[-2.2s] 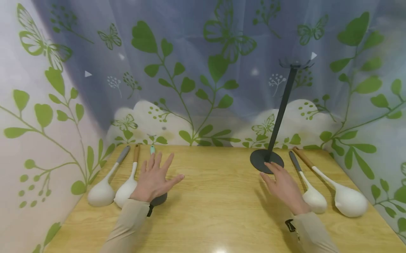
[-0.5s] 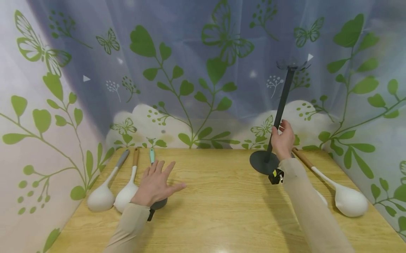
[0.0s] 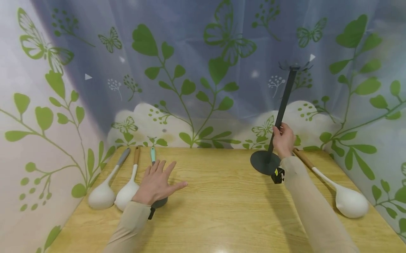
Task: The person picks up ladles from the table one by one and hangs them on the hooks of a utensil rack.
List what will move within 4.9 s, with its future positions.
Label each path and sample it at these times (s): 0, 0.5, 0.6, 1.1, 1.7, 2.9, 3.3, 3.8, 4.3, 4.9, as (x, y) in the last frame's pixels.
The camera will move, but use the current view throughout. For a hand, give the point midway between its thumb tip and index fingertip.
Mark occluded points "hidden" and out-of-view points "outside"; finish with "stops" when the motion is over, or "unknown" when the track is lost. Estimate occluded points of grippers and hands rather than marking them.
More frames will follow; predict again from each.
black utensil rack: (278, 122) (276, 123) (274, 124) (263, 125) (247, 129) (228, 135) stops
dark ladle with mint handle: (154, 161) (154, 161) (154, 161) (154, 161) (154, 161) (154, 161) (154, 161) (154, 161) (160, 168) (159, 160)
left hand: (182, 169) (182, 169) (182, 169) (180, 167) (177, 167) (176, 169) (170, 173) (167, 174) (165, 169) (161, 161)
right hand: (272, 124) (268, 127) (266, 127) (255, 131) (240, 135) (221, 142) (221, 144) (221, 144) (222, 140) (240, 103)

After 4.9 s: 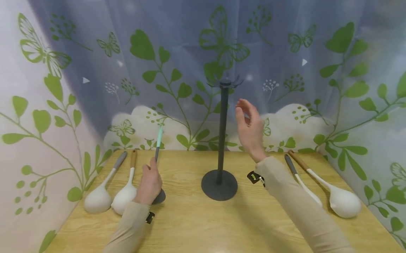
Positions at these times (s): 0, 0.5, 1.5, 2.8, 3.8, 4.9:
dark ladle with mint handle: (156, 160) (166, 154) (174, 148) (186, 128) (191, 119) (196, 120)
left hand: (159, 164) (165, 159) (172, 155) (187, 134) (189, 122) (194, 124)
right hand: (236, 106) (236, 79) (227, 83) stops

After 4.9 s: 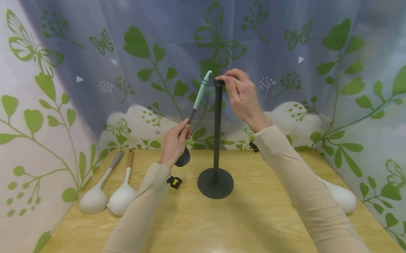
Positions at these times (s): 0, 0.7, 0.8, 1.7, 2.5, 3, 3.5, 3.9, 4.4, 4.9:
dark ladle with mint handle: (191, 118) (195, 121) (196, 122) (203, 123) (208, 123) (209, 122) (214, 118) stops
left hand: (190, 123) (195, 127) (196, 127) (204, 133) (209, 131) (209, 131) (201, 142) (191, 154) (180, 162) (174, 162)
right hand: (221, 82) (217, 85) (217, 85) (216, 86) stops

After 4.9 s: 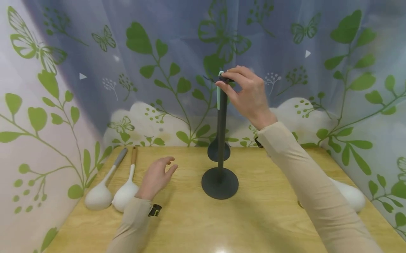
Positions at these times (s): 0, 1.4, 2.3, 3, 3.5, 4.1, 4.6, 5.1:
white ladle with wooden handle: (131, 176) (131, 176) (134, 172) (130, 170) (128, 159) (129, 149) (137, 141) (152, 135)
left hand: (178, 160) (150, 167) (145, 175) (139, 174) (134, 164) (134, 154) (139, 148) (152, 144)

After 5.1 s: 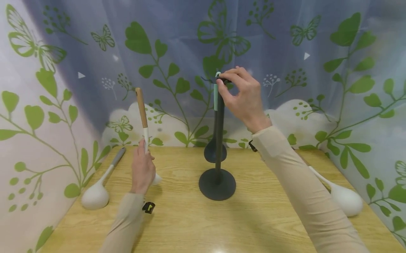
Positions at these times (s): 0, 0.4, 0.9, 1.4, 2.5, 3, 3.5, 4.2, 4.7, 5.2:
white ladle with wooden handle: (146, 135) (157, 131) (168, 126) (176, 123) (190, 119) (192, 119) (192, 120) (196, 121) (198, 120) (202, 118)
left hand: (150, 144) (159, 139) (170, 135) (177, 132) (189, 128) (189, 129) (188, 128) (193, 129) (197, 129) (201, 129)

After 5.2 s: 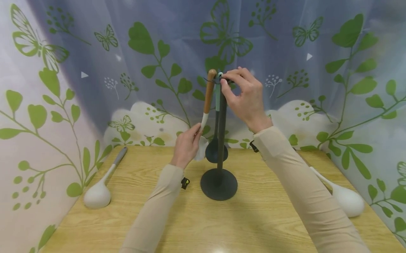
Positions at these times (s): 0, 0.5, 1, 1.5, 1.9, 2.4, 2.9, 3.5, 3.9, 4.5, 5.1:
left hand: (203, 129) (203, 130) (199, 134) (191, 143) (183, 148) (165, 152) (153, 153) (143, 161) (136, 163) (123, 168) (114, 174)

